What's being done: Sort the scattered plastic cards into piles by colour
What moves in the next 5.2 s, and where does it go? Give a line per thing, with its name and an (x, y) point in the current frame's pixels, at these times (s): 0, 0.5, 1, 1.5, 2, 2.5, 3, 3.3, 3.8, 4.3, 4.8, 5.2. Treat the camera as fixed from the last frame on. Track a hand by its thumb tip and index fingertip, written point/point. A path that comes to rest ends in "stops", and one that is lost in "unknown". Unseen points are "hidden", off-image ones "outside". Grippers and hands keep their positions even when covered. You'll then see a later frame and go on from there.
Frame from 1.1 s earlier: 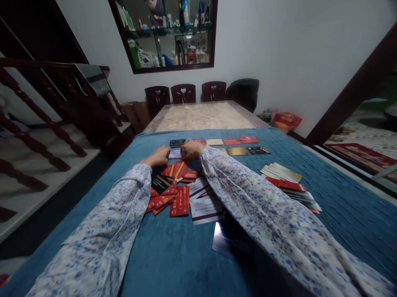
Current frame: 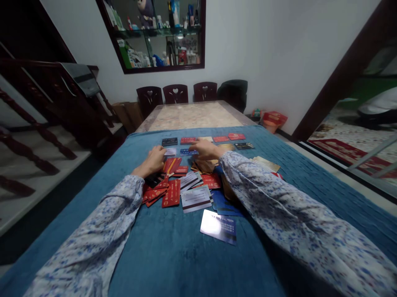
bunch of red cards: (172, 192) (172, 192) (172, 192) (171, 195) (173, 194) (175, 190) (178, 178) (183, 173) (187, 172) (186, 178) (182, 179) (185, 177)
left hand: (162, 161)/(168, 155) (164, 172)/(171, 168) (166, 174)/(172, 171) (166, 176)/(172, 174) stops
right hand: (194, 158)/(189, 153) (184, 170)/(182, 166) (176, 189)/(175, 179) (176, 195)/(175, 181) (176, 192)/(178, 183) (177, 182)/(177, 179) (182, 170)/(185, 169) (188, 167)/(189, 166) (194, 167)/(196, 167) (194, 175)/(189, 172) (186, 184)/(185, 173) (193, 175)/(188, 172)

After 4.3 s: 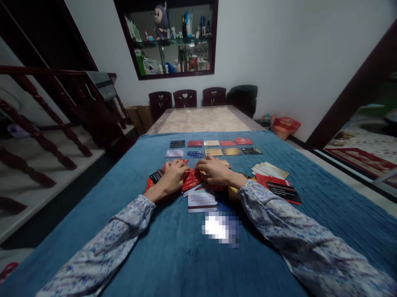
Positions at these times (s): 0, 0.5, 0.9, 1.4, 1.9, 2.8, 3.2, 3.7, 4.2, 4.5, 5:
bunch of red cards: (192, 179) (187, 179) (191, 178) (192, 179) (196, 177) (196, 171) (195, 171) (196, 170) (201, 166) (207, 160) (217, 152)
left hand: (185, 174)/(191, 173) (183, 185)/(184, 180) (188, 181)/(191, 177) (189, 177)/(192, 173) (191, 180)/(196, 170) (189, 177)/(193, 166) (188, 177)/(191, 166) (188, 177)/(192, 167) (192, 172)/(195, 163) (199, 166)/(202, 157) (210, 157)/(210, 153)
right hand: (199, 176)/(195, 174) (192, 185)/(191, 174) (198, 177)/(194, 173) (197, 178)/(193, 170) (202, 169)/(196, 168) (202, 167)/(198, 164) (206, 177)/(202, 166) (206, 175)/(202, 165) (212, 174)/(210, 165) (218, 170)/(217, 161) (228, 156)/(225, 151)

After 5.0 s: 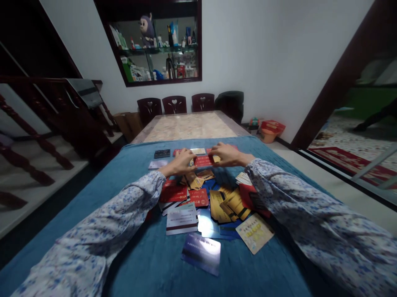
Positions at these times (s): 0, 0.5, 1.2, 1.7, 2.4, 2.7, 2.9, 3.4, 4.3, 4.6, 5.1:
bunch of red cards: (203, 162) (211, 152) (213, 149) stops
left hand: (195, 168)/(196, 164) (204, 158)/(203, 155) (206, 154)/(206, 154) (207, 154)/(207, 155) (207, 154)/(210, 153) (207, 153)/(210, 153) (208, 153)/(210, 153) (209, 153)/(211, 152) (202, 157)/(203, 159) (196, 161)/(198, 164) (191, 172)/(193, 173)
right hand: (213, 166)/(211, 160) (220, 156)/(217, 152) (220, 152)/(218, 150) (221, 152)/(218, 151) (222, 152)/(216, 150) (222, 152)/(217, 150) (222, 152)/(218, 150) (221, 151)/(217, 149) (222, 150)/(221, 153) (220, 156)/(219, 159) (215, 166)/(214, 169)

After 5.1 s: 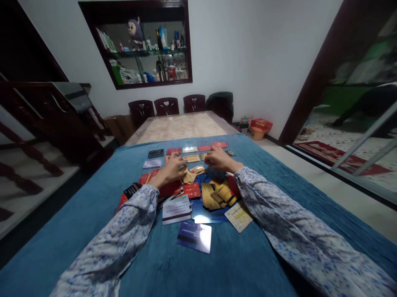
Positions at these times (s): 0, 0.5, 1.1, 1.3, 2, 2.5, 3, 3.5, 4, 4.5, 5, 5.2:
bunch of gold cards: (190, 176) (192, 175) (195, 177) (194, 177) (198, 172) (198, 172) (198, 170) (199, 168) (197, 166) stops
left hand: (184, 169)/(186, 170) (186, 176)/(186, 182) (184, 182)/(197, 180) (183, 182)/(195, 181) (190, 181)/(194, 182) (190, 180)/(193, 183) (190, 175)/(192, 179) (187, 171)/(194, 171) (185, 171)/(191, 166) (184, 170)/(190, 165) stops
right hand: (207, 162)/(206, 165) (200, 171)/(197, 171) (203, 174)/(194, 175) (204, 174)/(195, 176) (199, 180)/(200, 175) (208, 179)/(204, 176) (207, 168)/(203, 170) (209, 166)/(201, 165) (206, 165)/(201, 160) stops

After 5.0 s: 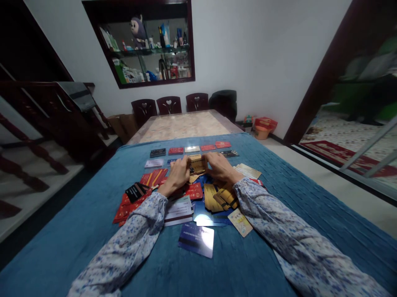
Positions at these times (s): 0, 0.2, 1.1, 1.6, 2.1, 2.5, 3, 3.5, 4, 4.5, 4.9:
bunch of gold cards: (198, 165) (198, 165) (195, 158) (193, 156) (193, 158) (193, 158) (193, 158) (193, 158) stops
left hand: (186, 169)/(190, 164) (187, 172)/(191, 164) (185, 167)/(189, 162) (185, 163)/(187, 159) (186, 165)/(188, 162) (186, 165)/(188, 163) (186, 165)/(189, 159) (186, 166)/(188, 161) (183, 164)/(185, 159) (171, 174)/(175, 171) (165, 185)/(170, 179)
right hand: (206, 167)/(201, 159) (206, 167)/(201, 158) (204, 162)/(202, 160) (202, 159)/(200, 158) (201, 159)/(199, 159) (201, 160)/(199, 159) (202, 161)/(199, 158) (202, 162)/(198, 157) (199, 160)/(196, 155) (190, 167)/(188, 164) (183, 178)/(181, 172)

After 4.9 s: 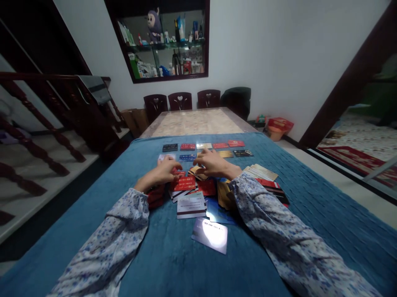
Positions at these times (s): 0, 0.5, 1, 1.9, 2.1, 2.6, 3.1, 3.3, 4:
second bunch of red cards: (185, 184) (185, 183) (186, 182) (190, 180) (191, 179) (195, 176) stops
left hand: (178, 178)/(182, 173) (175, 188)/(181, 179) (176, 187)/(180, 180) (180, 185)/(184, 177) (181, 184)/(185, 174) (185, 185)/(187, 176) (186, 183)/(187, 176) stops
right hand: (196, 173)/(193, 167) (190, 183)/(193, 177) (192, 182)/(193, 178) (197, 173)/(195, 173) (199, 171)/(197, 173) (203, 168)/(202, 172) (202, 167)/(200, 170) (201, 177)/(200, 172) (204, 180)/(199, 170)

